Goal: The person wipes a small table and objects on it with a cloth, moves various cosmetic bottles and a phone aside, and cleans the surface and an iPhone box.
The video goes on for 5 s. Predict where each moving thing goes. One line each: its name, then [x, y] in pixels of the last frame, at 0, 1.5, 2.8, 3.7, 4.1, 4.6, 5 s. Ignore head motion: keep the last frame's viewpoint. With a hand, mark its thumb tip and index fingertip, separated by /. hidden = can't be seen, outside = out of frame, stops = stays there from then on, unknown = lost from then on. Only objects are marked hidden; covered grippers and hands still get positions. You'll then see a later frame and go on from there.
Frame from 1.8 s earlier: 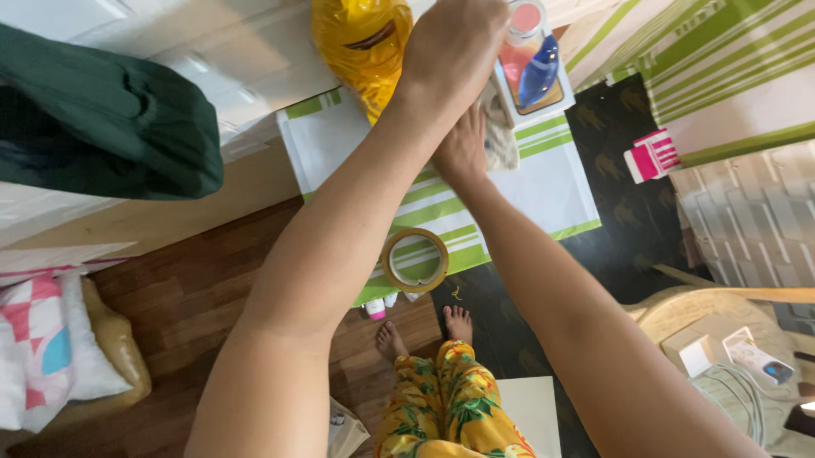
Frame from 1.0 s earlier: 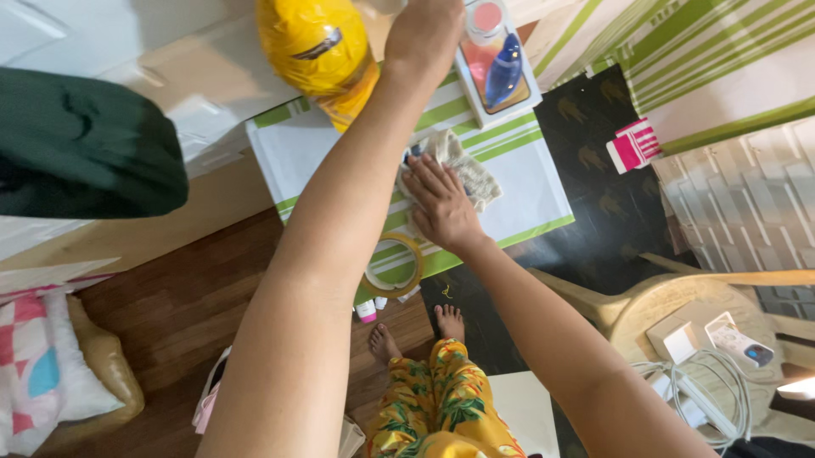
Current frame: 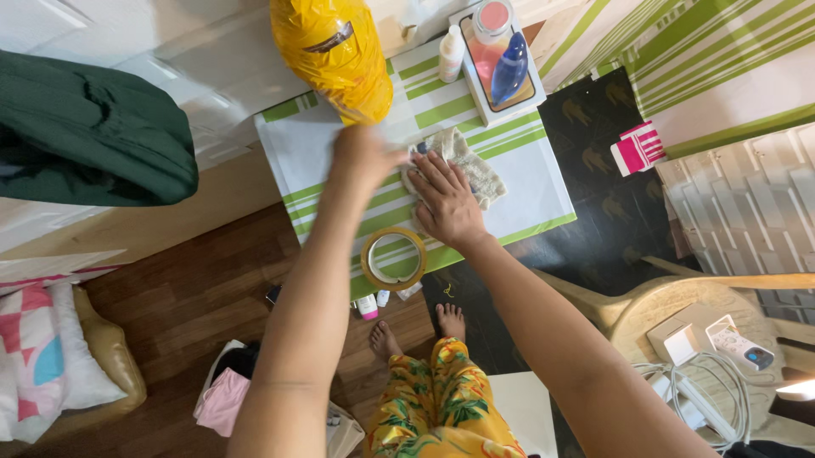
off-white cleaning cloth: [458, 169] [476, 172] [493, 211] [493, 211] [493, 211] [493, 211] [458, 225]
roll of yellowish tape: [393, 258] [393, 258] [444, 132] stops
left hand: [408, 157]/[380, 142] [414, 128]/[356, 91] [437, 141]/[415, 137] [446, 179]/[412, 114] [447, 182]/[412, 116] [452, 170]/[413, 117] [439, 169]/[406, 116]
right hand: [422, 206]/[411, 172] [429, 202]/[434, 162] [543, 117]/[553, 96] [525, 60]/[521, 43] [466, 30]/outside [540, 91]/[537, 81] [413, 252]/[417, 207]

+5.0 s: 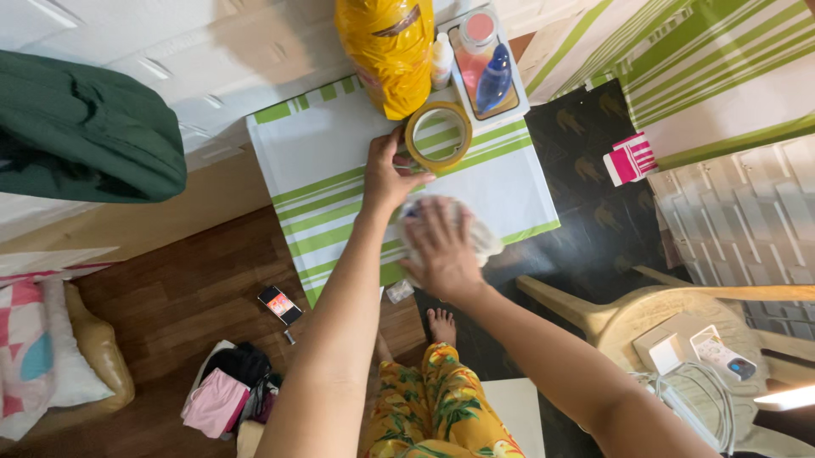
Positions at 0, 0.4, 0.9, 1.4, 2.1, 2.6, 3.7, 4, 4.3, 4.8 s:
off-white cleaning cloth: [452, 233] [530, 192] [433, 218] [376, 156] [386, 120] [327, 196] [331, 255] [334, 267] [345, 303] [362, 295]
left hand: [434, 177]/[402, 124] [404, 192]/[383, 165] [327, 210]/[317, 195] [289, 254]/[278, 238] [279, 309]/[275, 290] [289, 286]/[291, 270] [296, 293]/[313, 283] [309, 279]/[314, 270] [330, 264]/[327, 254] [321, 263]/[319, 254]
right hand: [408, 260]/[412, 215] [492, 193]/[492, 166] [389, 249]/[401, 204] [320, 181]/[326, 140] [316, 131]/[333, 84] [282, 232]/[273, 199] [305, 303]/[297, 296] [313, 318]/[304, 316] [342, 334]/[330, 336] [360, 311]/[352, 305]

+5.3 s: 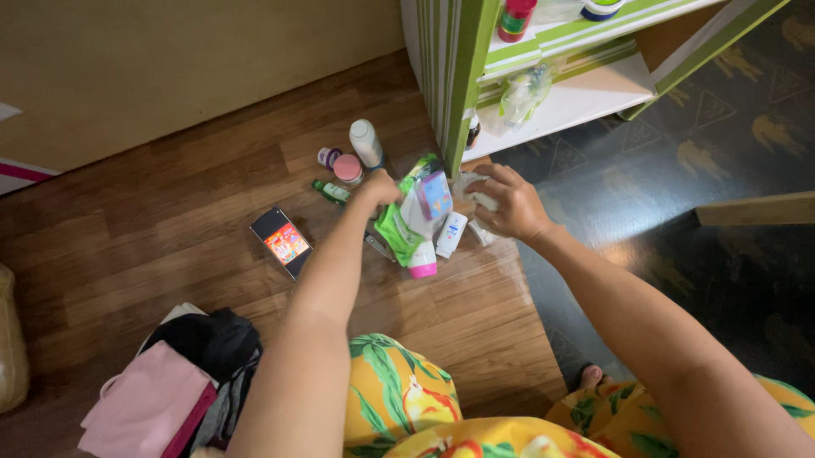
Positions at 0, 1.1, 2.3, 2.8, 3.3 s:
off-white cleaning cloth: [474, 197] [423, 174] hidden hidden hidden
green pack of wipes: [407, 216] [414, 122] hidden hidden hidden
left hand: [396, 197]/[385, 190] [396, 189]/[404, 155] unknown
right hand: [479, 204]/[470, 190] [420, 199]/[410, 157] unknown

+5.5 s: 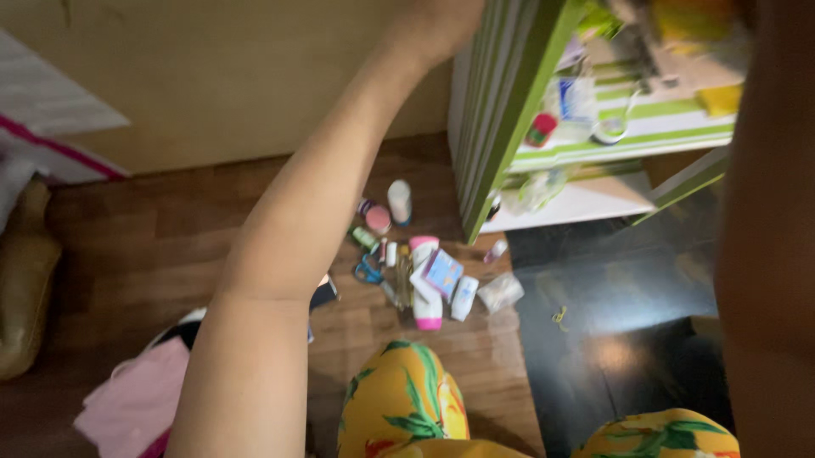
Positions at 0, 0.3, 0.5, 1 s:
off-white cleaning cloth: hidden hidden [416, 254] [473, 342]

